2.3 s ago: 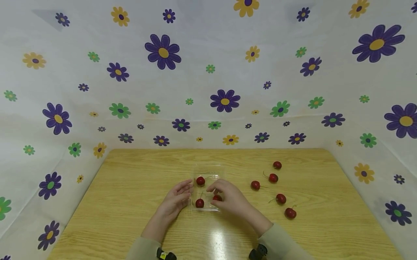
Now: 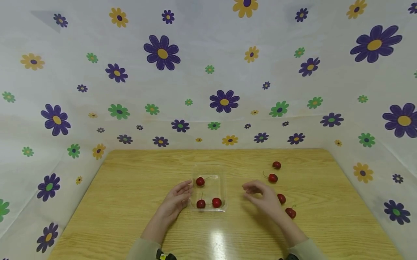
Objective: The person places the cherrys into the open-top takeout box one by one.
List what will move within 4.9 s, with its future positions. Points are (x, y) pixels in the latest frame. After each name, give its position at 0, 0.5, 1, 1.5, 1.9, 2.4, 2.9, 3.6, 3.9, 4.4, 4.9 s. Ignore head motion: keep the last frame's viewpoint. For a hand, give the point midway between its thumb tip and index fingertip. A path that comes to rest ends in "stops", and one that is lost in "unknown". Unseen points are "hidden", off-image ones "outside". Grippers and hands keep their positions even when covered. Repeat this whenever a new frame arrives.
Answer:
right hand: (243, 189) (257, 190) (274, 192) (286, 197) (293, 201) (295, 208) (290, 209) (289, 208) (286, 207) (288, 207) (287, 203)

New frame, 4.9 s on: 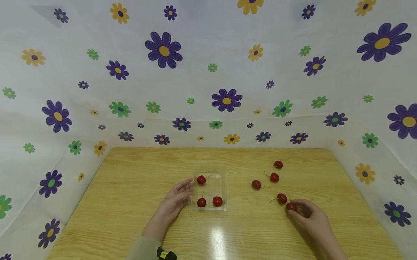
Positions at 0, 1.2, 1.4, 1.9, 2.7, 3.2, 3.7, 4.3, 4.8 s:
red cherry: (291, 207) (269, 196) (264, 196) (253, 194) (236, 189) (223, 188) (213, 186) (208, 192) (208, 195)
right hand: (288, 203) (267, 194) (262, 193) (251, 191) (235, 187) (223, 186) (212, 185) (207, 190) (207, 193)

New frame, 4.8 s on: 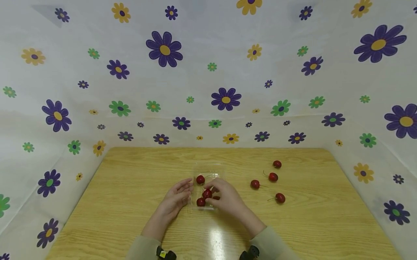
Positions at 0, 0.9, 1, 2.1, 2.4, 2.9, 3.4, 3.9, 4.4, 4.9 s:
right hand: (206, 192) (206, 191) (206, 191) (221, 183) (229, 182) (241, 183) (254, 184) (266, 185) (275, 186) (282, 189)

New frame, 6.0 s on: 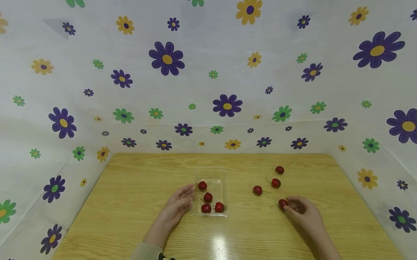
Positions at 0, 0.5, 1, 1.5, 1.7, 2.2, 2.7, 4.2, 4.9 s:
red cherry: (283, 204) (283, 204) (283, 204) (282, 202) (280, 201) (272, 197) (262, 195) (234, 191) (221, 190)
right hand: (284, 200) (281, 201) (281, 201) (280, 199) (279, 199) (271, 194) (261, 193) (235, 189) (222, 188)

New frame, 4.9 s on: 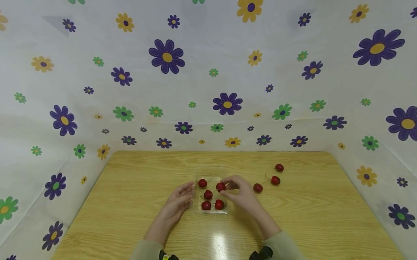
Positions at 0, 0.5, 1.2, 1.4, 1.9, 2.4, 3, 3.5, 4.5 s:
red cherry: (221, 187) (217, 190) (216, 193) (216, 193) (218, 197) stops
right hand: (222, 185) (217, 188) (217, 191) (217, 192) (217, 191) (221, 186) (234, 182) (248, 180) (259, 181)

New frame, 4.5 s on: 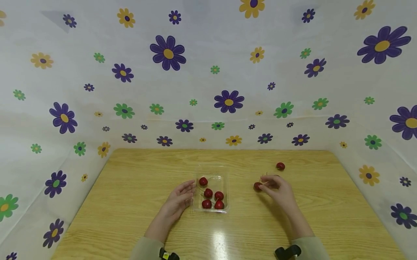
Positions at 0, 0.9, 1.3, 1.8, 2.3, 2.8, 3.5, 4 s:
red cherry: (258, 186) (258, 186) (257, 185) (257, 185) (257, 185) (255, 184) (246, 182) (239, 180)
right hand: (260, 180) (260, 182) (258, 183) (257, 183) (257, 183) (255, 182) (247, 180) (240, 179)

